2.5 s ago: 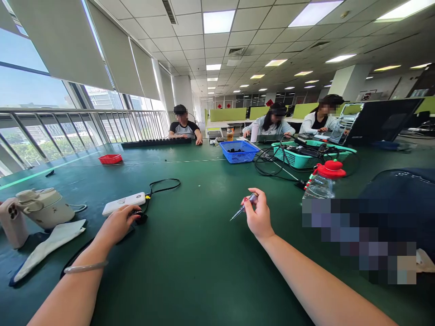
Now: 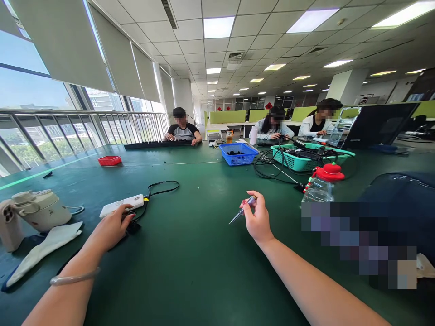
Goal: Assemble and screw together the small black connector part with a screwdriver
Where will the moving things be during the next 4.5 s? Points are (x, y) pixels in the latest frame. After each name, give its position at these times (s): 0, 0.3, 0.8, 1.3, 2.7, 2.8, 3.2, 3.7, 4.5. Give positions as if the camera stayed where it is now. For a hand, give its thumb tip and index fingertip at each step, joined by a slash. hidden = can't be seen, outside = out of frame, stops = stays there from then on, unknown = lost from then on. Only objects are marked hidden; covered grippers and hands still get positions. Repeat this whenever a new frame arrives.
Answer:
left hand: (133, 213)/(132, 207) (133, 213)/(135, 215) (132, 219)/(135, 217) (134, 221)/(137, 218) (123, 235)/(111, 241) (121, 229)/(112, 237) (127, 225)/(129, 220) (134, 227)/(134, 214) (129, 232)/(136, 219)

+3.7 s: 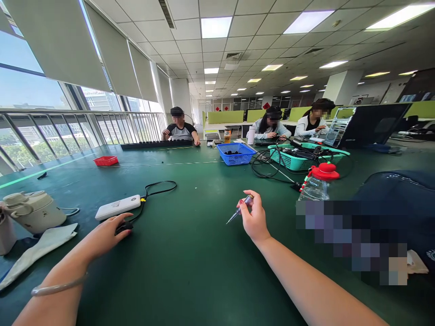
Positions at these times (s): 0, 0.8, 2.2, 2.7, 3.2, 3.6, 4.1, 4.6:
small clear-handled screwdriver: (240, 209) (240, 210) (239, 209) (239, 209) (239, 210) (236, 209) (232, 210) (230, 210)
black connector housing: (125, 228) (125, 230) (122, 230) (122, 230) (122, 231) (171, 224) (197, 227) (221, 230)
left hand: (130, 228)/(131, 214) (125, 233)/(133, 220) (120, 232)/(130, 221) (126, 236)/(129, 220) (125, 234)/(127, 227) (173, 226)/(176, 220) (228, 238)/(222, 233) (224, 238)/(222, 231)
right hand: (240, 201)/(243, 193) (240, 201)/(243, 193) (240, 201)/(242, 194) (239, 202)/(241, 194) (240, 202)/(241, 194) (235, 206)/(234, 197) (229, 210)/(226, 198) (228, 212)/(225, 198)

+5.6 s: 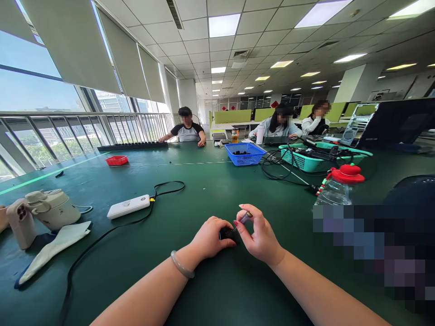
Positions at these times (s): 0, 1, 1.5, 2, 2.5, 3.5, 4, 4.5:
small clear-handled screwdriver: (243, 219) (236, 246) (225, 264) (235, 259) (247, 229) (250, 210) (252, 211) (244, 225)
left hand: (235, 245)/(233, 232) (229, 238)/(233, 231) (226, 236)/(233, 228) (228, 239)/(234, 229) (233, 239)/(235, 229) (233, 238)/(234, 216) (233, 238)/(236, 224) (234, 237)/(235, 229)
right hand: (240, 221)/(239, 206) (225, 245)/(230, 246) (211, 267)/(220, 267) (219, 248)/(227, 257) (238, 217)/(245, 235) (252, 197)/(254, 206) (253, 198)/(255, 204) (239, 223)/(242, 226)

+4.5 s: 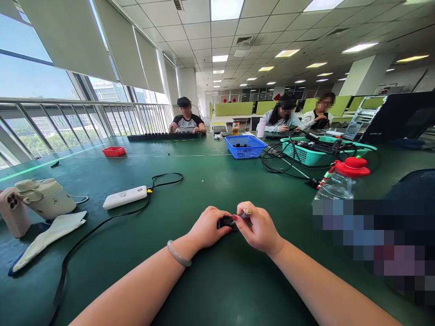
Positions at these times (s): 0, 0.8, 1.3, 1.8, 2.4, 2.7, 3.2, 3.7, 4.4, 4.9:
small clear-handled screwdriver: (242, 216) (245, 215) (245, 209) (252, 205) (251, 206) (251, 206) (250, 204) (248, 206) (248, 206) (241, 218)
right hand: (236, 213)/(240, 217) (237, 210)/(243, 218) (241, 199)/(246, 211) (254, 191)/(255, 204) (253, 195)/(255, 202) (253, 194)/(255, 201) (249, 191)/(256, 200) (246, 194)/(252, 202) (247, 196)/(252, 201) (236, 204)/(244, 212)

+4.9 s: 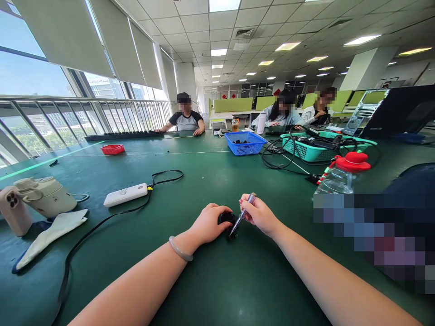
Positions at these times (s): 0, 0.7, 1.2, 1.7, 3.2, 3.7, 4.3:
small clear-handled screwdriver: (242, 215) (245, 209) (251, 210) (244, 216) (251, 202) (250, 205) (251, 206)
black connector housing: (227, 218) (229, 220) (230, 220) (230, 220) (230, 218) (232, 220) (231, 228)
left hand: (229, 224)/(233, 213) (232, 228)/(234, 214) (233, 227)/(235, 214) (234, 225)/(233, 221) (211, 222)/(214, 218) (231, 220)/(224, 205) (243, 244)/(237, 220)
right hand: (237, 200)/(245, 209) (236, 204)/(243, 212) (245, 199)/(251, 211) (235, 213)/(241, 219) (251, 191)/(255, 204) stops

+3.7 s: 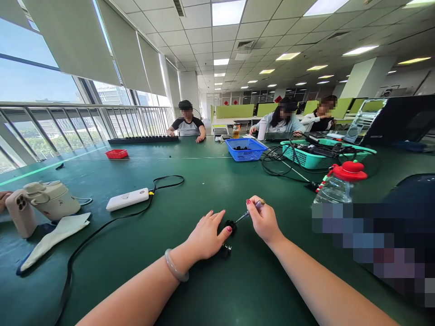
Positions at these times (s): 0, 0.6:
left hand: (231, 227)/(224, 211) (242, 251)/(236, 227)

